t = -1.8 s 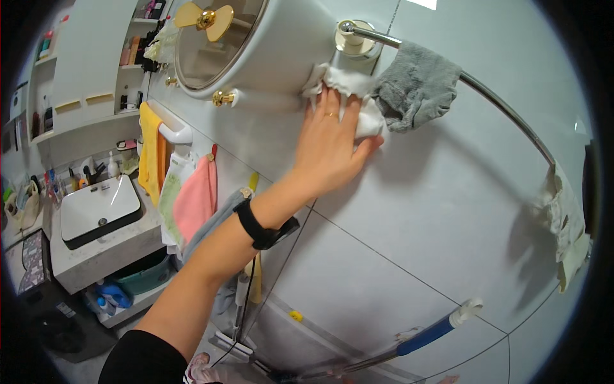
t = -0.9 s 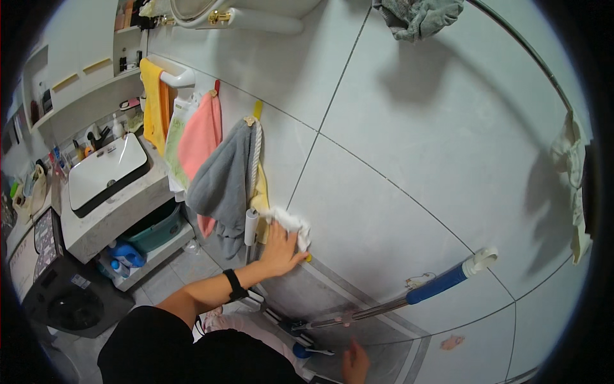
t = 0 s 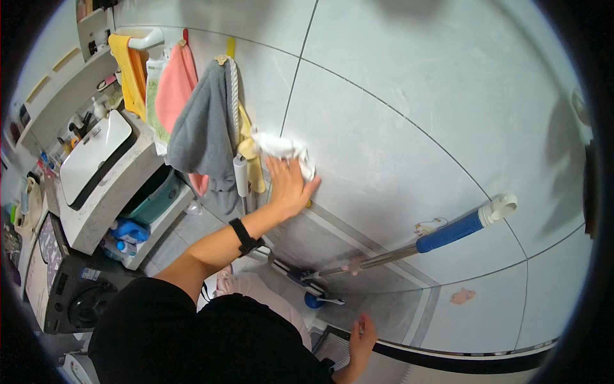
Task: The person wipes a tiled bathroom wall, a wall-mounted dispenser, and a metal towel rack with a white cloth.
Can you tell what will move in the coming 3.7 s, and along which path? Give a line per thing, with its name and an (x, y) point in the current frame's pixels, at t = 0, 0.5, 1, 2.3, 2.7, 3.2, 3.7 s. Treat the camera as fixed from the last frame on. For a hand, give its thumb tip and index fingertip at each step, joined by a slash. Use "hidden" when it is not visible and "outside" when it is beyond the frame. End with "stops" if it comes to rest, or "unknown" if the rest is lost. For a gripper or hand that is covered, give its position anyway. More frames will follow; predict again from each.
white cleaning cloth: (287, 152) (280, 195) (313, 204) (318, 221) (301, 226) (299, 213) (304, 210)
left hand: (318, 180)/(293, 153) (301, 226)/(283, 200) (307, 230)/(312, 218) (234, 190)/(248, 181) (236, 189)/(249, 182) (245, 193)/(254, 188) (245, 194)/(254, 189)
right hand: (354, 323)/(363, 314) (357, 318)/(366, 308) (357, 319)/(366, 310) (311, 225)/(329, 220) (298, 229)/(308, 220) (293, 221)/(306, 207) (296, 221)/(311, 204)

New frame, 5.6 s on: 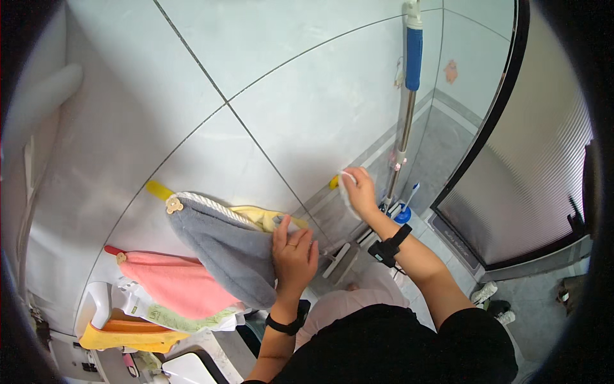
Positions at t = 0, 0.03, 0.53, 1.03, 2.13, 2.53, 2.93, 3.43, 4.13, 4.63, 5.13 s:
white cleaning cloth: (345, 190) (338, 189) (349, 193) (337, 178) (335, 178) (351, 182) (338, 184) (347, 192) (350, 200) stops
left hand: (313, 243)/(311, 232) (312, 243)/(310, 232) (316, 240)/(312, 230) (318, 240)/(314, 231) (319, 237)/(315, 228) (318, 237)/(314, 227) (319, 237)/(316, 227) (318, 236)/(315, 227) (319, 234)/(314, 225) stops
right hand: (345, 179)/(345, 175) (342, 179)/(341, 175) (349, 176)/(350, 173) (335, 184)/(337, 178) (337, 183)/(339, 177) (348, 189)/(348, 184) (338, 191)/(335, 181) (347, 187)/(349, 182) (340, 182)/(345, 181) stops

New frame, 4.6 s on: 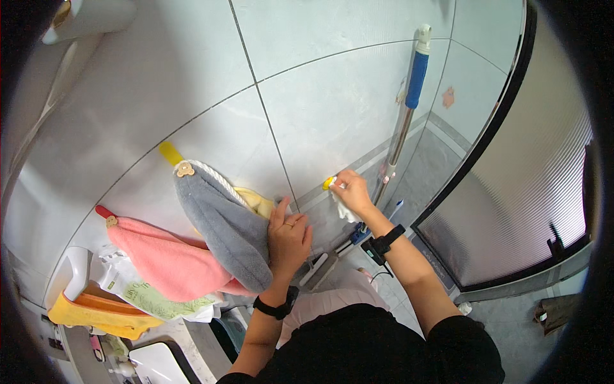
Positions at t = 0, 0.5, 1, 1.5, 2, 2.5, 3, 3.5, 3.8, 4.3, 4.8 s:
white cleaning cloth: (342, 204) (343, 205) (349, 200) (335, 208) (331, 185) (344, 189) (327, 190) (347, 140) (341, 174) (337, 140) (346, 182)
right hand: (333, 187)/(337, 186) (332, 185)/(338, 185) (345, 181)/(348, 180) (336, 192)/(334, 186) (329, 191)/(329, 179) (344, 200)/(341, 189) (336, 195)/(333, 189) (353, 146)/(350, 138) (347, 169)/(346, 159) (342, 144)/(348, 129) (325, 198)/(344, 178)

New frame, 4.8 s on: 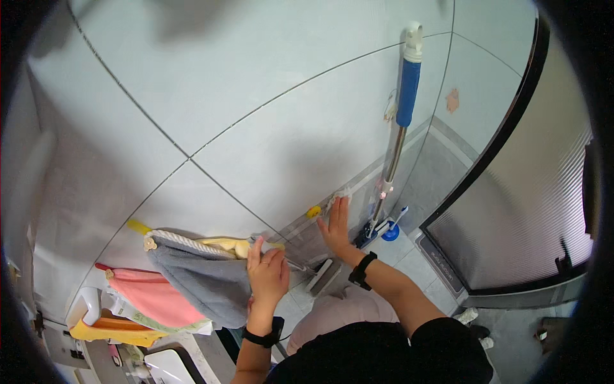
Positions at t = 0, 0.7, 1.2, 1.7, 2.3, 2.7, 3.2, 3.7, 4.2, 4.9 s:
white cleaning cloth: (339, 199) (337, 130) (367, 178) (313, 181) (315, 203) (365, 175) (364, 192) (290, 240) (360, 175) (315, 234)
left hand: (283, 260)/(282, 253) (264, 265)/(264, 259) (244, 248)/(217, 222) (244, 246)/(217, 222) (243, 247)/(216, 223) (241, 248)/(217, 223) (242, 246)/(217, 222) (243, 246)/(216, 222) (249, 244)/(219, 222) unknown
right hand: (317, 217)/(336, 194) (307, 159)/(325, 130) (351, 177)/(370, 170) (291, 216)/(303, 184) (307, 236)/(311, 203) (341, 198)/(361, 171) (345, 202)/(367, 184) (279, 254)/(298, 228) (335, 198)/(356, 165) (321, 247)/(303, 244)

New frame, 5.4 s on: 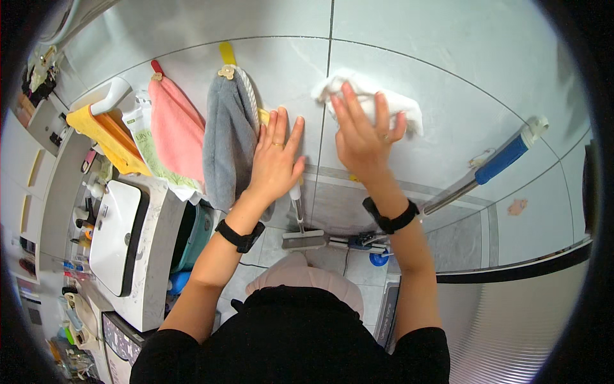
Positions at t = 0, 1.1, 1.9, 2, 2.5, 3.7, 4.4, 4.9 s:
white cleaning cloth: (369, 102) (334, 212) (357, 196) (356, 201) (390, 210) (361, 216) (299, 208) (379, 203)
left hand: (300, 157)/(298, 117) (291, 166)/(298, 124) unknown
right hand: (346, 124)/(335, 102) (329, 221)/(318, 211) (359, 209)/(349, 194) (359, 214)/(349, 200) (376, 208)/(396, 207) (343, 221)/(348, 217) (298, 212)/(298, 210) (388, 204)/(402, 200)

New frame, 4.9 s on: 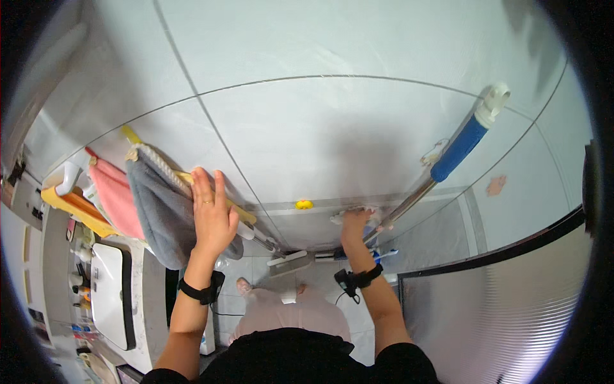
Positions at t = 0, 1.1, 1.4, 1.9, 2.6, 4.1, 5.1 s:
white cleaning cloth: (353, 214) (247, 91) (265, 78) (116, 73) (192, 29) outside (254, 66)
left hand: (237, 204)/(225, 166) (266, 253)/(244, 216) (263, 246)/(247, 212) (269, 239)/(249, 208) (272, 246)/(260, 214) (269, 250)/(259, 216) (267, 127)/(259, 69)
right hand: (362, 213)/(377, 205) (242, 142)/(216, 105) (255, 132)/(235, 94) (120, 116)/(94, 85) (195, 94)/(161, 55) (421, 1)/outside unknown

